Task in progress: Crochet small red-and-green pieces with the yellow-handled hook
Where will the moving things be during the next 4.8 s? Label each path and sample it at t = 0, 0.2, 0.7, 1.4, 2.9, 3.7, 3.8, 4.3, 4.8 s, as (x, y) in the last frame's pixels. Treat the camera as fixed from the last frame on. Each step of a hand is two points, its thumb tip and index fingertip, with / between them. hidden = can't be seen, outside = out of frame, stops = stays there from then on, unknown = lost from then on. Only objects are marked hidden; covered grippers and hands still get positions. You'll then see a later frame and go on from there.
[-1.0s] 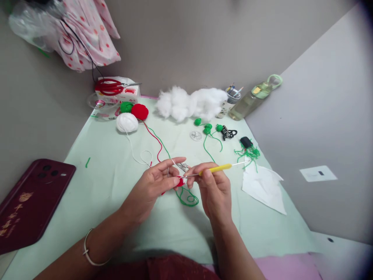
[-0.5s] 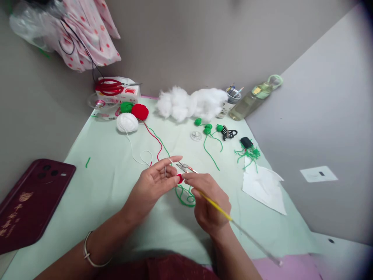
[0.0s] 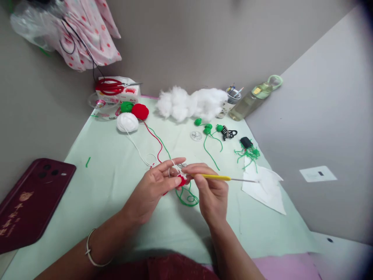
yellow-handled crochet hook: (217, 177) (216, 178) (214, 177) (227, 179) (195, 208) (215, 174) (216, 167) (214, 173) (211, 168)
left hand: (183, 175)/(184, 159) (186, 177)/(184, 158) (184, 175)/(185, 159) (181, 174)/(184, 161) (184, 174)/(183, 158) (185, 177)/(188, 161) (184, 181)/(190, 163) (186, 177)/(181, 157) (183, 172)/(184, 159)
right hand: (199, 172)/(189, 174) (192, 176)/(183, 172) (196, 172)/(188, 173) (205, 174)/(195, 177) (188, 182)/(180, 176) (200, 173)/(192, 172) (205, 167)/(196, 172) (197, 172)/(190, 172) (201, 166)/(193, 169)

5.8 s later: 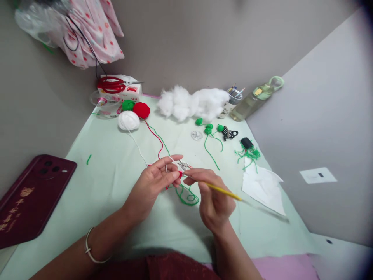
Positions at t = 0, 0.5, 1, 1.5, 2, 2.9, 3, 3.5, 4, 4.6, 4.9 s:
yellow-handled crochet hook: (225, 192) (227, 183) (213, 194) (219, 168) (221, 193) (224, 182) (224, 174) (221, 169) (211, 200) (227, 180) (212, 172)
right hand: (200, 182)/(189, 178) (202, 176)/(192, 173) (193, 179)/(185, 172) (204, 167)/(196, 168) (197, 182)/(187, 176) (199, 176)/(190, 171) (203, 172)/(194, 171) (206, 169)/(196, 171) (193, 182)/(183, 176) (200, 174)/(192, 171) (196, 170)/(188, 168)

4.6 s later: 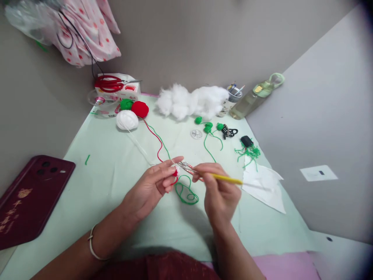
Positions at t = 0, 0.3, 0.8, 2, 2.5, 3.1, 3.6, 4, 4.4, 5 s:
yellow-handled crochet hook: (227, 179) (212, 171) (211, 171) (156, 170) (145, 157) (149, 159) (148, 164) (150, 169) (157, 164) (209, 179)
small red-and-white crochet piece: (175, 173) (183, 176) (184, 176) (160, 174) (148, 165) (151, 166) (154, 168) (156, 171) (158, 169) (181, 176)
small metal thread snips: (187, 166) (187, 166) (187, 166) (187, 166) (193, 161) (172, 174) (173, 174) (174, 175) (195, 157) (193, 161)
left hand: (181, 168)/(185, 160) (185, 173)/(185, 162) (185, 174)/(180, 154) (167, 166)/(158, 168) (158, 159)/(146, 159) (160, 158)/(149, 160) (160, 161)/(150, 163) (160, 161)/(152, 164) (163, 163)/(156, 163) (181, 172)/(180, 162)
right hand: (200, 174)/(191, 170) (195, 169)/(187, 167) (195, 169)/(186, 170) (184, 168)/(180, 173) (193, 161)/(186, 166) (173, 170)/(166, 191) (172, 171)/(165, 189) (172, 171)/(162, 187) (190, 160)/(186, 162) (191, 173)/(184, 168)

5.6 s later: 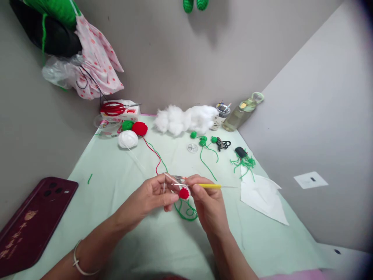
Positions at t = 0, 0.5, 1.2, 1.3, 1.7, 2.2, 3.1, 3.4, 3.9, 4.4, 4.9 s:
yellow-handled crochet hook: (209, 186) (215, 186) (221, 194) (220, 197) (213, 196) (218, 187) (221, 192) (198, 215) (213, 186) (212, 205) (210, 191)
small red-and-white crochet piece: (184, 192) (198, 200) (190, 191) (189, 190) (183, 189) (178, 189) (174, 186) (176, 186) (178, 187) (174, 187) (178, 189)
right hand: (194, 185)/(189, 185) (206, 187)/(200, 190) (201, 186)/(197, 184) (198, 187)/(193, 186) (192, 187)/(187, 185) (202, 186)/(191, 188) (198, 187)/(186, 187) (185, 192)/(177, 186) (193, 182)/(186, 184) (191, 195)/(179, 190) (190, 186)/(180, 185)

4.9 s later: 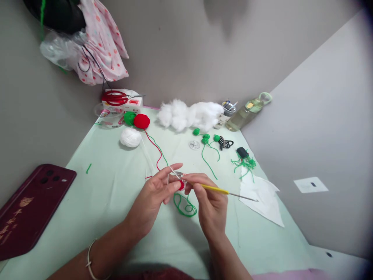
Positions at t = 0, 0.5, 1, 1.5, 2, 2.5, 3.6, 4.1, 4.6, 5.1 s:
yellow-handled crochet hook: (216, 190) (214, 187) (217, 204) (215, 190) (213, 189) (217, 208) (217, 182) (196, 216) (194, 215) (217, 180)
right hand: (195, 183)/(185, 182) (198, 180)/(189, 181) (195, 190)/(184, 184) (194, 184)/(185, 182) (197, 182)/(189, 182) (195, 192)/(183, 186) (198, 178)/(189, 180) (189, 193)/(179, 187) (187, 190)/(181, 183) (201, 178)/(191, 180)

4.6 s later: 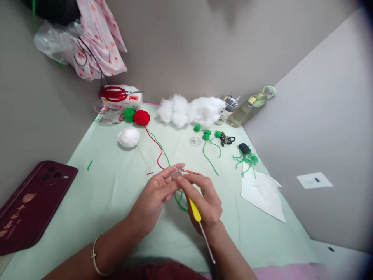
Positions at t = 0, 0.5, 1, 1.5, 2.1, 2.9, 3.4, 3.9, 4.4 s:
yellow-handled crochet hook: (195, 210) (218, 175) (192, 212) (221, 179) (223, 180) (213, 185) (221, 182) (219, 194) (214, 185)
right hand: (188, 185)/(181, 179) (202, 173)/(192, 175) (186, 189)/(177, 182) (203, 176)/(195, 176) (205, 176)/(195, 177) (197, 179)/(188, 179) (202, 178)/(193, 177) (195, 186)/(186, 181) (195, 179)/(184, 178)

